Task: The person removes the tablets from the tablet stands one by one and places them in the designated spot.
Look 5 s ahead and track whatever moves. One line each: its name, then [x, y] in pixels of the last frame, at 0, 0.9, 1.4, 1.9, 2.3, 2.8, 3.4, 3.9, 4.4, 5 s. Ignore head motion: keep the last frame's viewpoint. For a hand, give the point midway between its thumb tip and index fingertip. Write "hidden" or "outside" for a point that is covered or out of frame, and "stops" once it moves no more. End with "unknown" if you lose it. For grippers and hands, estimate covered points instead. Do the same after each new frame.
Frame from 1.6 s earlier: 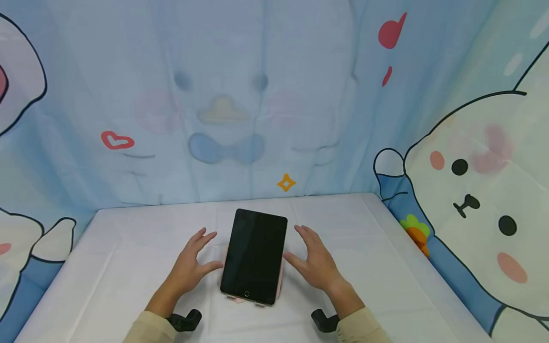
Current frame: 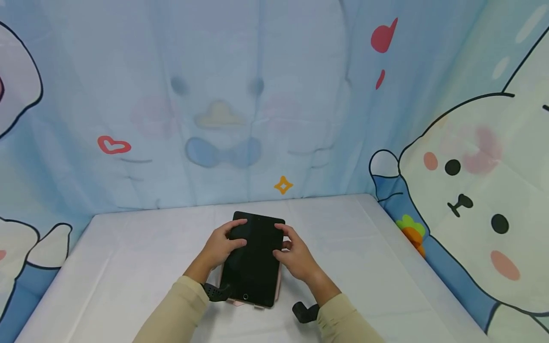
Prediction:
black tablet: [252, 259] [253, 257] [254, 253] [264, 254] [274, 259] [289, 264] [298, 269] [310, 273] [318, 274] [327, 276]
left hand: [262, 228] [263, 225] [264, 221] [270, 222] [278, 226] [290, 232] [300, 236] [310, 240] [317, 240] [324, 242]
right hand: [289, 235] [290, 231] [292, 227] [300, 226] [309, 228] [321, 231] [329, 235] [339, 239] [346, 240] [353, 239]

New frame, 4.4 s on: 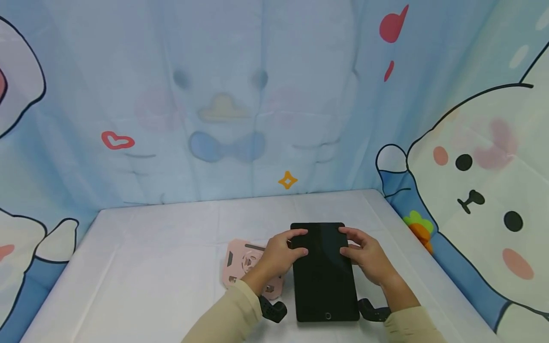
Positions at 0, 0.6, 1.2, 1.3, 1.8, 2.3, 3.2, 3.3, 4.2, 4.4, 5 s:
black tablet: [323, 272] [332, 273] [336, 277] [337, 277] [337, 280] [336, 282] [336, 283] stops
left hand: [322, 237] [328, 238] [333, 242] [334, 243] [334, 246] [333, 247] [332, 250] stops
right hand: [351, 237] [358, 236] [362, 239] [363, 240] [362, 243] [361, 244] [361, 244] [361, 243] [360, 246] stops

